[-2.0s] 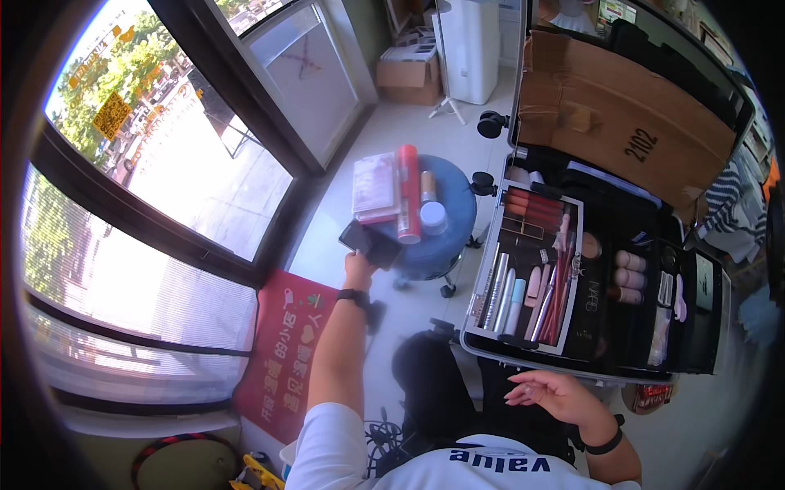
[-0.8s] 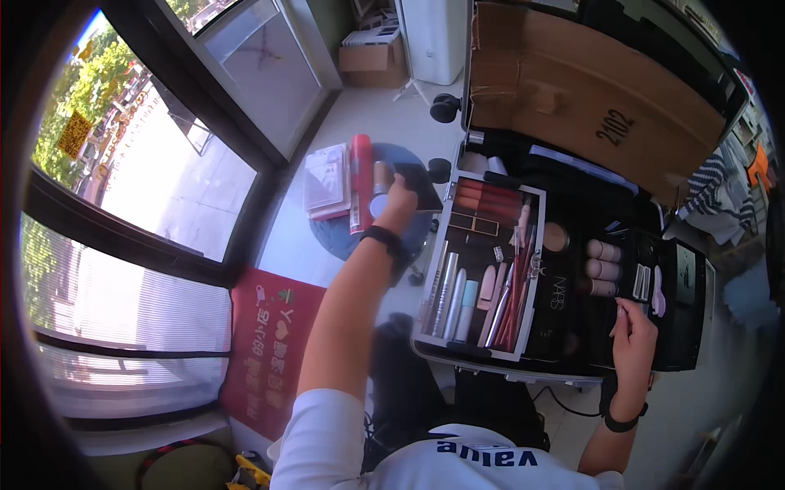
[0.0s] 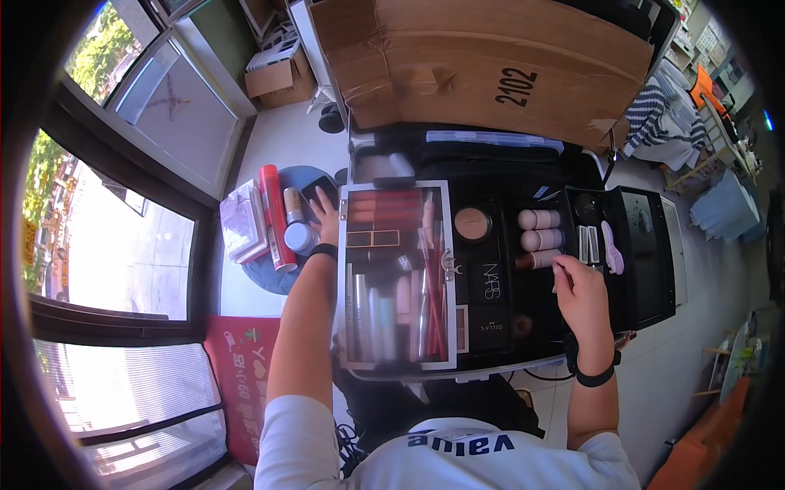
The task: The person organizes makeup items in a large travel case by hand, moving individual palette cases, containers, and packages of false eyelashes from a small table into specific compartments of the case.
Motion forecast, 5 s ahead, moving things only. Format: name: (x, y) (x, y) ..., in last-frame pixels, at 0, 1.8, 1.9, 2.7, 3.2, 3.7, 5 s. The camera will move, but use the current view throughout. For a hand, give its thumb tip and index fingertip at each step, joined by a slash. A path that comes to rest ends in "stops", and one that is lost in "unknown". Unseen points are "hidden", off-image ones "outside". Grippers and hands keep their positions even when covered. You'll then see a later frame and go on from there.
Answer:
black smartphone: (320, 196) (331, 203) (329, 205) (329, 223) stops
left hand: (345, 211)/(340, 190) (356, 233)/(349, 233) (350, 237)/(344, 237) (371, 322)/(351, 296) (395, 343)/(364, 309) (389, 346)/(362, 312) (402, 351)/(383, 312)
right hand: (562, 272)/(560, 266) (544, 261)/(541, 253) (542, 259)/(539, 253) (566, 293)/(561, 283) (572, 309)/(579, 276) (572, 312)/(576, 278) (564, 322)/(580, 289)

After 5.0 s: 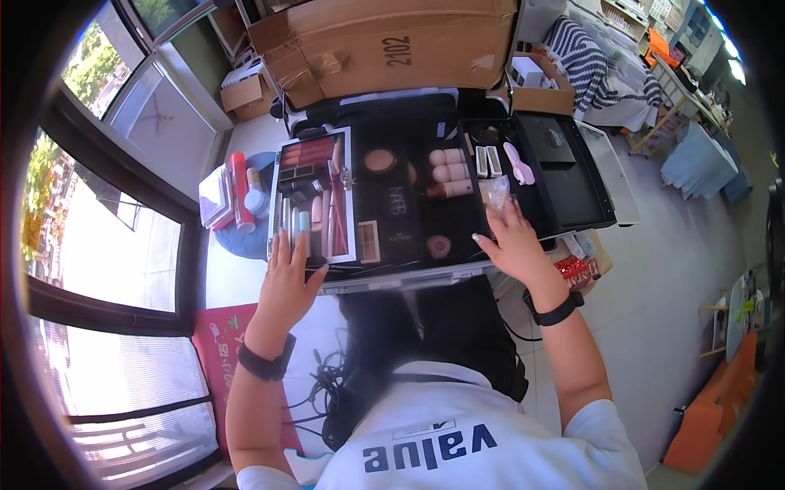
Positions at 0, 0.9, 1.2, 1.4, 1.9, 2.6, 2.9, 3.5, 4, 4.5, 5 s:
light blue bottle with pink cap: hidden hidden hidden hidden hidden hidden hidden (585, 187) (565, 198) stops
left hand: (320, 270)/(300, 235) (317, 259)/(308, 231) (301, 276)/(293, 251) (302, 272)/(295, 240) (318, 265)/(320, 214) (483, 249)/(493, 208) (500, 260)/(507, 219) (496, 256)/(508, 215) (497, 255)/(509, 212) (485, 260)/(500, 213) (402, 244)/(412, 197)
right hand: (481, 237)/(490, 204) (481, 227)/(490, 197) (484, 221)/(489, 203) (493, 219)/(497, 197) (578, 284)/(577, 279) (574, 238)/(578, 238) (586, 242)/(591, 238) (589, 206)/(602, 177) (570, 214)/(582, 193) (561, 273)/(564, 273) (492, 333)/(488, 328)

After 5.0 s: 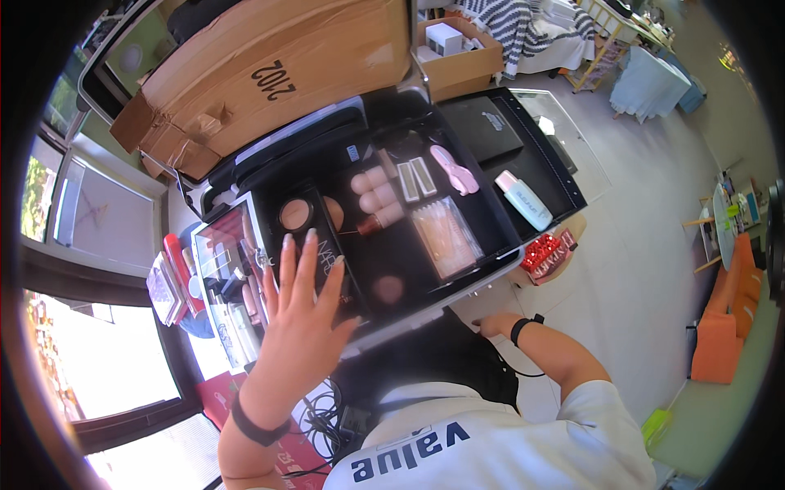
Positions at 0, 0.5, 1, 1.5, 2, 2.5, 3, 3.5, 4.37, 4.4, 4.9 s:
left hand: (347, 322)/(339, 269) (289, 305)/(290, 255) (284, 307)/(294, 261) (361, 348)/(365, 312) (308, 407)/(307, 394) (342, 436)/(337, 411) (376, 435)/(380, 432) (394, 474)/(398, 473) (370, 421)/(362, 416) (373, 423)/(366, 417) (393, 418)/(394, 414)
right hand: (480, 333)/(475, 327) (490, 366)/(480, 367) (541, 455)/(544, 461) (515, 448)/(510, 449) (569, 325)/(562, 319) (566, 252)/(556, 250) (577, 288)/(570, 287) (580, 295)/(572, 295) (573, 292)/(564, 293) stops

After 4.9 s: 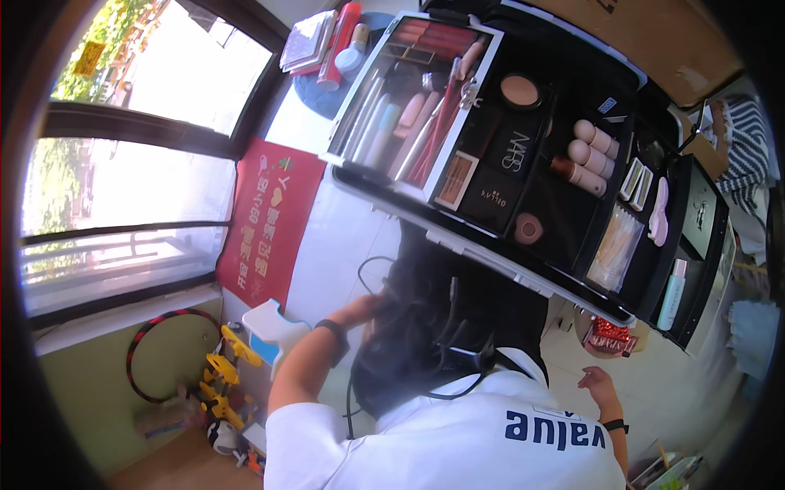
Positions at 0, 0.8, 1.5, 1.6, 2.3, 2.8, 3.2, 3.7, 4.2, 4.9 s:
light blue bottle with pink cap: (671, 295) (671, 295) (671, 295) (671, 295) (671, 295) (671, 295) (671, 295) (672, 277) stops
sparkly red palette case: (608, 331) (608, 331) (608, 331) (608, 331) (608, 331) (607, 320) (659, 394) (703, 307) (695, 300) (721, 355)
left hand: (384, 310)/(388, 307) (323, 372)/(325, 372) (302, 265)/(305, 259) (299, 257)/(303, 251) (545, 296)/(585, 266) (547, 294)/(587, 264) (566, 318)/(616, 283) (643, 312)/(662, 294) (628, 304)/(655, 307) (642, 306)/(647, 304)
right hand: (588, 379)/(583, 372) (574, 385)/(571, 378) (584, 395)/(590, 390) (586, 392)/(592, 388) (614, 339)/(623, 334) (585, 316)/(617, 314) (624, 403)/(668, 382) (671, 312)/(710, 294) (661, 320)/(700, 279) (693, 395)/(736, 316)

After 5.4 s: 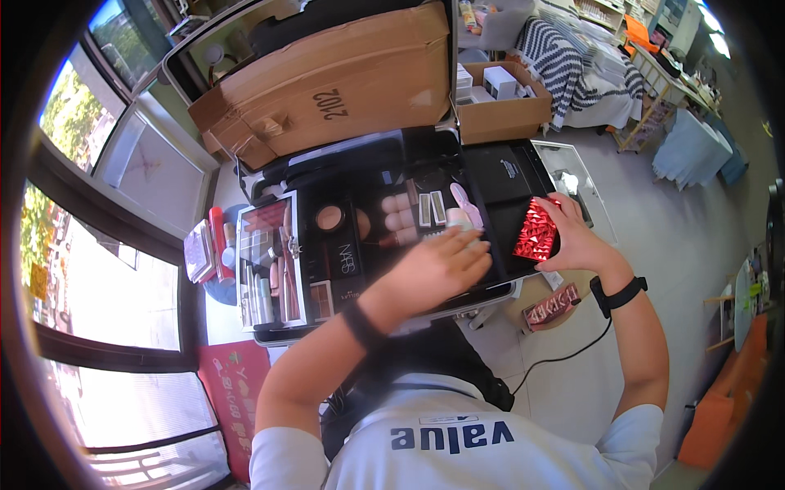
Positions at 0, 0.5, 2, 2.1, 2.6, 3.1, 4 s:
light blue bottle with pink cap: (461, 228) (371, 264) (413, 274) (415, 267) (415, 267) (415, 267) hidden
sparkly red palette case: (537, 229) (533, 232) (517, 215) stops
pink palette with silver lettering: (551, 306) (551, 306) (551, 306) (551, 306) (551, 306) (548, 309) (542, 252)
left hand: (469, 277)/(484, 263) (374, 282)/(383, 269) (406, 266)/(406, 259) (414, 257)/(418, 245) (505, 263)/(514, 229) (505, 262)/(514, 228) (477, 272)/(482, 223)
right hand: (542, 269)/(538, 201) (534, 276)/(529, 212) (504, 228)/(539, 202) (510, 235)/(539, 204) (587, 277)/(588, 271) (540, 300)/(568, 305) (564, 272)/(560, 228)

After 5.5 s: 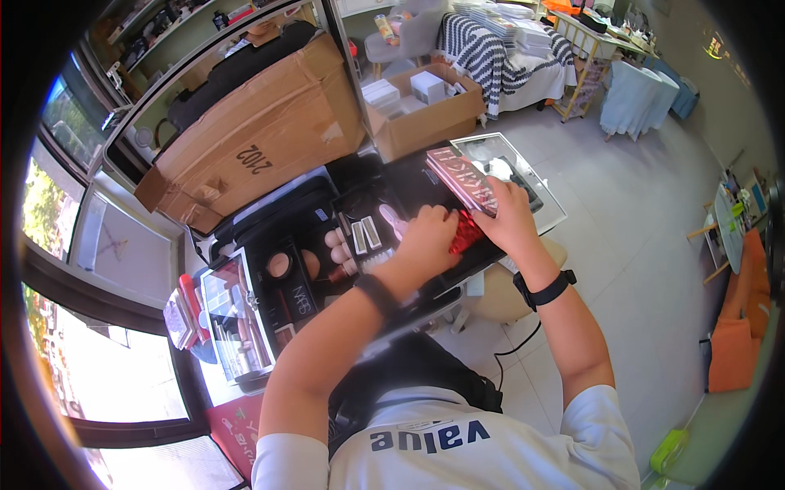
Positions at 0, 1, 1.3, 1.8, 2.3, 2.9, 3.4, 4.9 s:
sparkly red palette case: (465, 232) (461, 253) stops
pink palette with silver lettering: (464, 181) (474, 181) (481, 178) (451, 175) (451, 176) (451, 176) (451, 181) (395, 213)
black palette case with white logo: (421, 184) (419, 182) (424, 181) (418, 233) (419, 231) (417, 227) (415, 215) hidden
left hand: (452, 252)/(455, 217) (431, 207)/(422, 176) (413, 204)/(420, 190) (397, 264)/(410, 235) (403, 262)/(415, 232) (405, 256)/(414, 227) (410, 241)/(413, 216) (334, 247)/(341, 235)
right hand: (477, 213)/(490, 178) (497, 202)/(502, 182) (512, 196)/(509, 184) (454, 210)/(461, 183) (457, 205)/(461, 178) (458, 205)/(461, 174) (463, 218)/(472, 183) (437, 237)/(437, 200)

